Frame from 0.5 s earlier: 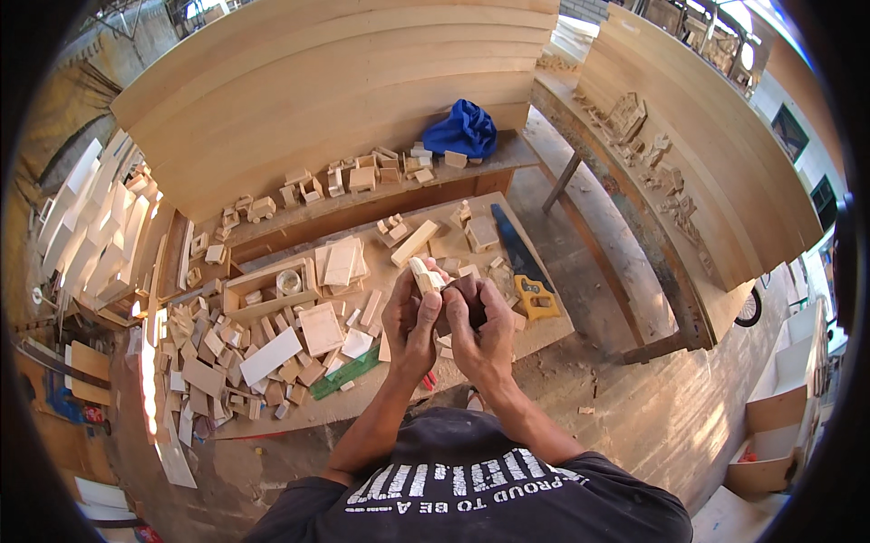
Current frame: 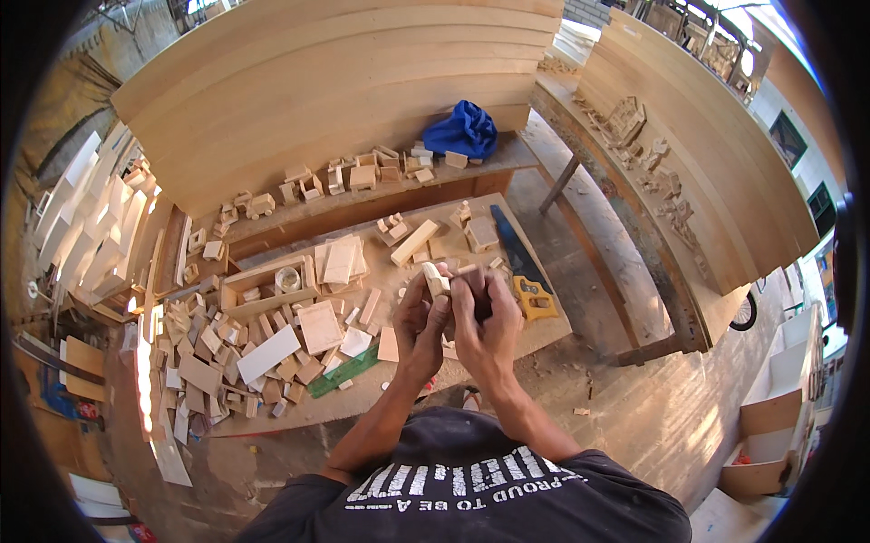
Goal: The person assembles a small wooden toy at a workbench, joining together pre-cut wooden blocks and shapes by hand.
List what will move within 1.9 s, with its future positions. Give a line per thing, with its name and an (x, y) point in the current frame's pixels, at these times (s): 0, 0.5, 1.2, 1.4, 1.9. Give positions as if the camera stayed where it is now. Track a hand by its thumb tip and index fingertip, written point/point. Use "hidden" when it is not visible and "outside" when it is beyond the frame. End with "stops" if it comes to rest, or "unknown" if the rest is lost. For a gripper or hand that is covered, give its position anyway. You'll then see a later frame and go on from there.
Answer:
small wooden toy car: (436, 284) (437, 296) (436, 310) (438, 317) (420, 295)
dark sandpaper piece: (474, 292) (477, 294) (508, 264) (507, 285) (468, 307)
left hand: (440, 296)/(438, 266) (431, 292)/(443, 271) (429, 295)/(450, 281) (420, 292)/(451, 286) (406, 300)/(414, 270)
right hand: (462, 285)/(464, 300) (459, 299)/(473, 304) (496, 276)/(502, 286) (499, 301)/(508, 307) (457, 294)/(452, 301)

